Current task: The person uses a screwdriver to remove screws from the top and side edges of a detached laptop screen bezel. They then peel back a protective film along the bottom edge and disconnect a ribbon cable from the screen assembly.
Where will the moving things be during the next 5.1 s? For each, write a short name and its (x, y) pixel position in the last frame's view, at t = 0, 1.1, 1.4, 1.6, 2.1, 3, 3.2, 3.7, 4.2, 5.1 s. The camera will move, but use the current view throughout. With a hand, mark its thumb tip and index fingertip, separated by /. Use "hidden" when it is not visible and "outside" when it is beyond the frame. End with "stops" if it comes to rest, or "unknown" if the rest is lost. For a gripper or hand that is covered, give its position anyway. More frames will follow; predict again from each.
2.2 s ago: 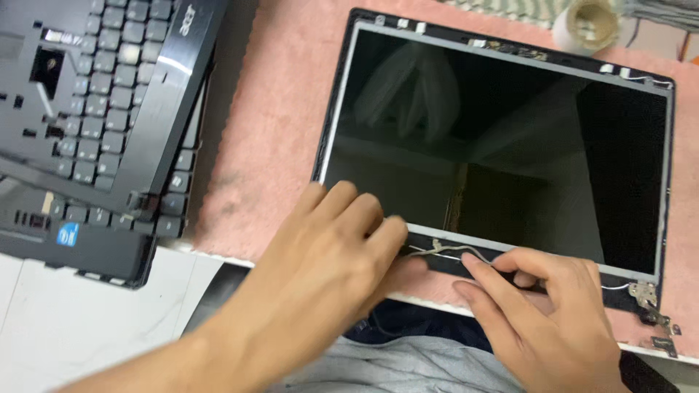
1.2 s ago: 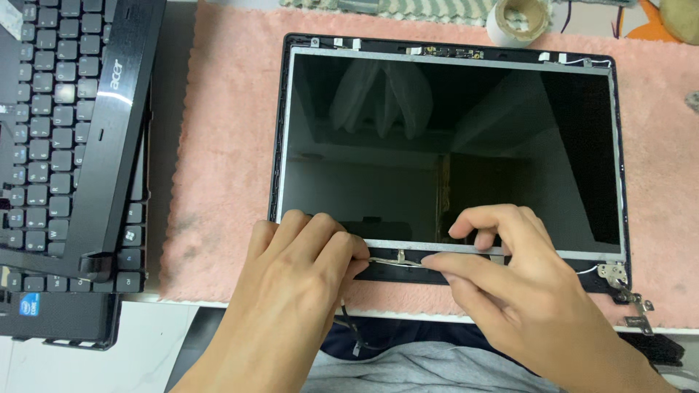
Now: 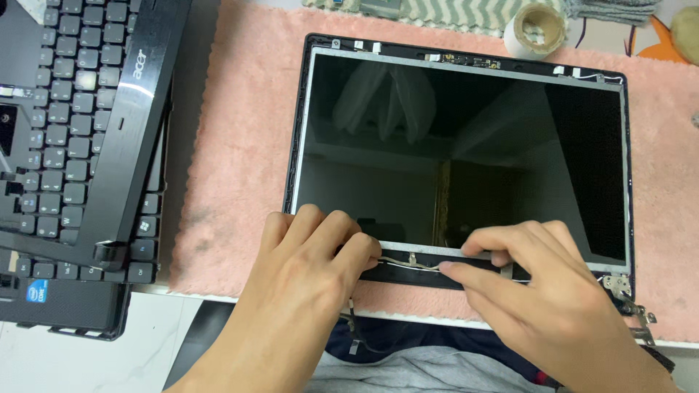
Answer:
gray display cable with flat connector: (406, 265) (368, 262) (367, 263) (366, 264) (366, 265) (382, 265) (381, 266) (388, 265) (380, 267) (349, 264)
left hand: (353, 265)/(367, 264) (349, 260)/(340, 268) (351, 262)/(339, 273) (348, 262)/(338, 275) (344, 284)/(343, 274) (340, 286)/(357, 284) (345, 279)/(352, 287) (354, 275)/(366, 268) (335, 280)/(358, 261) (325, 274)/(334, 235)
right hand: (468, 288)/(449, 265) (414, 272)/(393, 264) (415, 271)/(386, 263) (419, 274)/(385, 267) (417, 271)/(381, 271) (410, 270)/(386, 266) (412, 272)/(389, 270) (427, 278)/(402, 269) (432, 281)/(403, 275) (375, 296)/(368, 281)

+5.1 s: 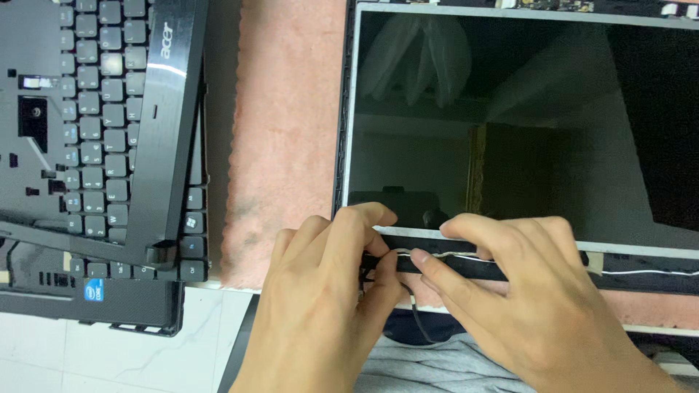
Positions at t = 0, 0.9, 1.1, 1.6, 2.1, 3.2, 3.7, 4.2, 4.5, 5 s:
gray display cable with flat connector: (406, 252) (392, 251) (392, 251) (388, 255) (407, 329) (355, 253) (330, 224) (321, 249) (324, 237) (317, 226)
left hand: (381, 264)/(391, 221) (394, 308)/(368, 263) (331, 351)/(305, 340) (368, 285)/(357, 314) (369, 313)/(390, 297) (343, 267)/(350, 284) (311, 235)/(309, 244) (324, 286)/(308, 281) (302, 273)/(305, 269) (304, 257)/(303, 258)
right hand: (435, 285)/(427, 269) (421, 268)/(414, 246) (429, 265)/(413, 234) (434, 269)/(407, 249) (473, 268)/(412, 246) (427, 258)/(399, 244) (435, 256)/(401, 252) (430, 264)/(380, 246) (428, 258)/(382, 252) (373, 258)/(366, 251)

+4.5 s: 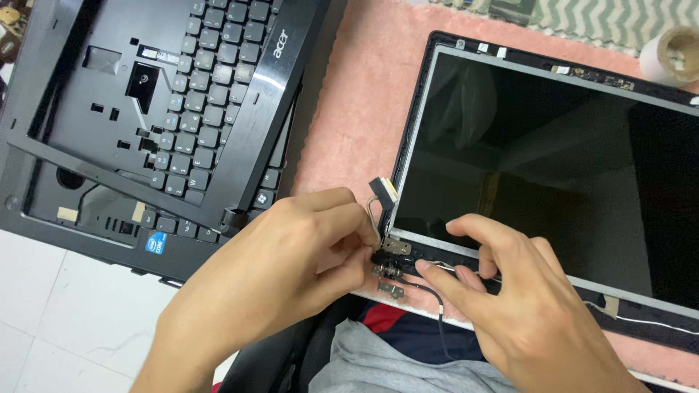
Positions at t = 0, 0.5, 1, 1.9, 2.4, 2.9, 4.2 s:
gray display cable with flat connector: (377, 238) (376, 226) (384, 243) (378, 234) (428, 258) (487, 282) (493, 270)
black sleeved antenna cable: (441, 327) (441, 327) (441, 327) (441, 327) (441, 327) (441, 327) (465, 387)
left hand: (357, 264)/(361, 261) (361, 251)/(361, 251) (380, 259)/(375, 262) (367, 256)/(358, 262) (413, 278)/(421, 270) (421, 318)/(391, 313) (419, 270)/(421, 277)
right hand: (464, 276)/(425, 263) (420, 265)/(414, 257) (421, 258)/(417, 266) (407, 269)/(410, 267) (387, 290)/(414, 269) (438, 287)/(437, 280) (453, 275)/(452, 269)

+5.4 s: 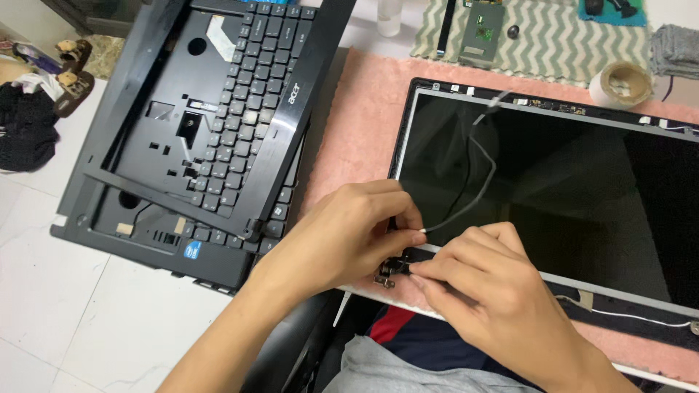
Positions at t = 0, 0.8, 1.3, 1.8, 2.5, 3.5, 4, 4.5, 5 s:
gray display cable with flat connector: (564, 298) (554, 280) (412, 257) (539, 277) (532, 278) (400, 295) (422, 268) (421, 269) (415, 267)
black sleeved antenna cable: (481, 194) (430, 158) (421, 166) (382, 149) (392, 168) (506, 188) (506, 199) (499, 215) (501, 214)
left hand: (421, 238)/(405, 240) (405, 204)/(398, 207) (393, 251)/(390, 239) (391, 238)/(391, 239) (404, 237)/(395, 226) (389, 286)/(390, 278) (398, 293)/(380, 286) (383, 284)/(395, 268) (376, 279)/(386, 257)
right hand: (410, 280)/(414, 275) (397, 260)/(402, 256) (393, 265)/(402, 262) (398, 271)/(403, 262) (392, 266)/(388, 260) (417, 237)/(435, 239) (414, 233)/(427, 232) (412, 245)/(424, 241) (424, 263)/(502, 319)

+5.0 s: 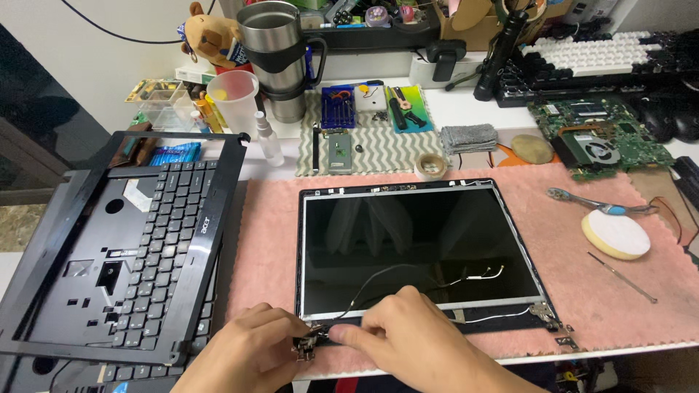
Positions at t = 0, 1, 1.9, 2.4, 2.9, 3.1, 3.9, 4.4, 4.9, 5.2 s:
gray display cable with flat connector: (323, 336) (312, 336) (412, 312) (405, 313) (319, 346) (403, 316) (393, 318) (350, 332) (338, 355) (355, 366)
black sleeved antenna cable: (377, 274) (390, 277) (385, 266) (373, 266) (370, 264) (369, 261) (389, 287) (392, 301) (368, 299) (365, 311)
left hand: (303, 363)/(307, 339) (302, 366)/(304, 328) (305, 358)/(291, 353) (298, 359)/(293, 352) (295, 353)/(288, 355) (319, 374)/(299, 349) (308, 373)/(302, 348) (306, 371)/(303, 351) (311, 378)/(308, 328) (308, 368)/(306, 335)
right hand: (333, 331)/(396, 354) (313, 339)/(302, 321) (324, 336)/(319, 323) (313, 354)/(317, 336) (316, 351)/(317, 350) (324, 349)/(319, 342) (314, 357)/(315, 355) (327, 365)/(319, 361) (368, 351)/(362, 336) outside/(369, 361)

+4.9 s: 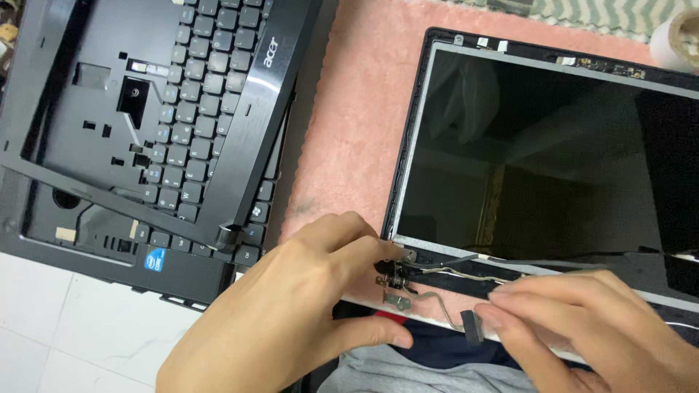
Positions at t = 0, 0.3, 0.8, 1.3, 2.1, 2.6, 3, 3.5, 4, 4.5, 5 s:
gray display cable with flat connector: (435, 295) (435, 294) (423, 272) (435, 296) (435, 296) (435, 296) (435, 296) (435, 296) (435, 296) (435, 296) (441, 269)
black sleeved antenna cable: (541, 262) (538, 286) (517, 308) (537, 319) (541, 297) (542, 303) (541, 305) (536, 361) (547, 341) (522, 364) (485, 356)
left hand: (413, 343)/(410, 259) (416, 336)/(409, 271) (405, 332)/(396, 278) (370, 287)/(393, 268) (379, 291)/(396, 267) (378, 292)/(395, 266) (376, 289)/(394, 272) (387, 287)/(395, 270) (389, 284)/(401, 270) (397, 287)/(399, 270) (401, 290)/(394, 273)
right hand: (490, 316)/(489, 294) (499, 370)/(465, 305) (418, 297)/(437, 250) (415, 269)/(406, 268) (426, 276)/(416, 276) (429, 268)/(424, 292) (428, 276)/(405, 274) (433, 289)/(406, 273) (422, 283)/(412, 276) (431, 279)/(414, 283) (421, 307)/(420, 303)

